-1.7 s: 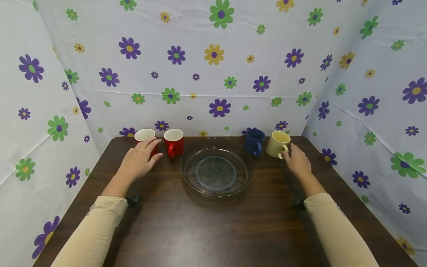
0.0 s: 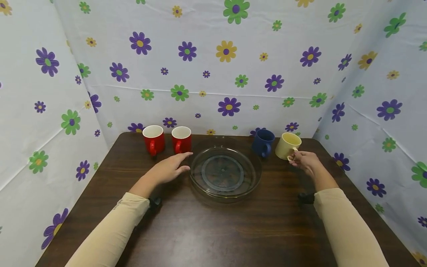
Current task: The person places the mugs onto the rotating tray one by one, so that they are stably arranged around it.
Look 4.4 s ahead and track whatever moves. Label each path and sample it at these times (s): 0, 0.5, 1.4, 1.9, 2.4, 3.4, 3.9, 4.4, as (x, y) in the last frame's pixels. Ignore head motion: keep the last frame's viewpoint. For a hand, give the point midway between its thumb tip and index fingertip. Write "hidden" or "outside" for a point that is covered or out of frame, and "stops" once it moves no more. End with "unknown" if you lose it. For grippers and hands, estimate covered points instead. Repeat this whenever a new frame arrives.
yellow mug: (288, 145) (288, 146) (291, 144) (292, 141) (291, 140) (291, 134) (288, 132) (284, 132)
right hand: (294, 154) (294, 155) (297, 153) (299, 151) (299, 148) (302, 142) (301, 140) (298, 140)

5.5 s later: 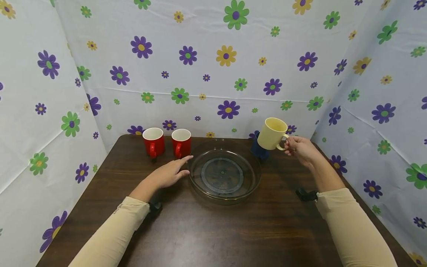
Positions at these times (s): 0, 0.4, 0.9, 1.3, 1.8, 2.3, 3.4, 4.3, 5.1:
yellow mug: (272, 133) (267, 135) (261, 137) (258, 136) (254, 138) (247, 138) (234, 145) (226, 150) (225, 149)
right hand: (288, 141) (284, 142) (278, 144) (276, 144) (271, 144) (265, 144) (249, 150) (241, 154) (238, 150)

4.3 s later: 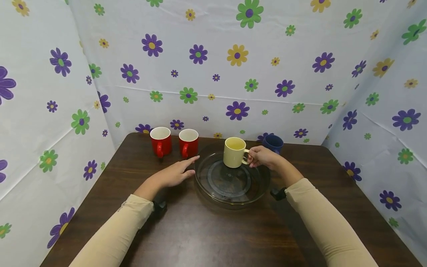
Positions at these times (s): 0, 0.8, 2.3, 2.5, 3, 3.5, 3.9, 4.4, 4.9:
right hand: (250, 157) (246, 152) (270, 142) (276, 141) (284, 147) (279, 154) (275, 156) stops

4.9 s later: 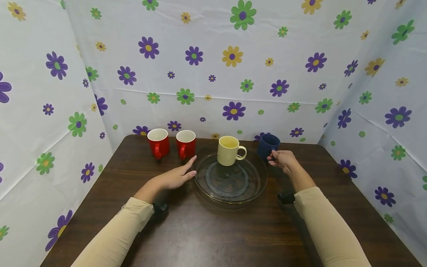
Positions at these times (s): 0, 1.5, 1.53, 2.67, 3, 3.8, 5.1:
blue mug: (268, 147) (269, 141) (269, 141) (269, 137) (268, 137) (266, 138) (263, 143)
right hand: (272, 155) (275, 150) (275, 149) (276, 145) (276, 145) (275, 146) (273, 153)

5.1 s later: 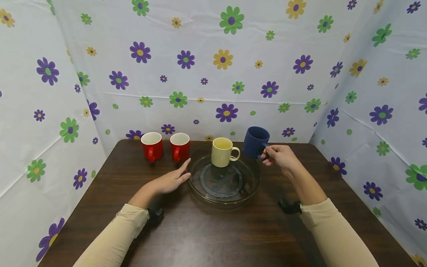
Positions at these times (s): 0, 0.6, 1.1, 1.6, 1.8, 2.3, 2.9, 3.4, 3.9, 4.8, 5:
blue mug: (255, 142) (253, 145) (250, 148) (248, 150) (246, 151) (245, 154) (242, 157) (241, 159) (239, 161) stops
right hand: (265, 152) (263, 155) (259, 158) (257, 161) (255, 162) (254, 164) (251, 167) (248, 168) (246, 170) (244, 172) (243, 173)

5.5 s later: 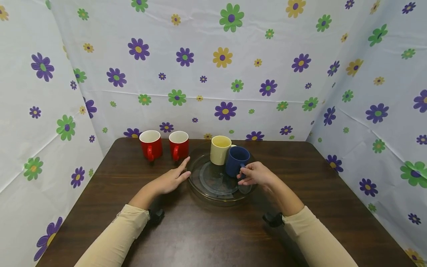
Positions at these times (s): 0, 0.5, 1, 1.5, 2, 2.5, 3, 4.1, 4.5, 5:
left hand: (188, 166) (189, 165) (189, 166) (189, 166) (189, 165) (188, 164) (173, 154) stops
right hand: (240, 173) (241, 173) (241, 174) (259, 159) (256, 166) stops

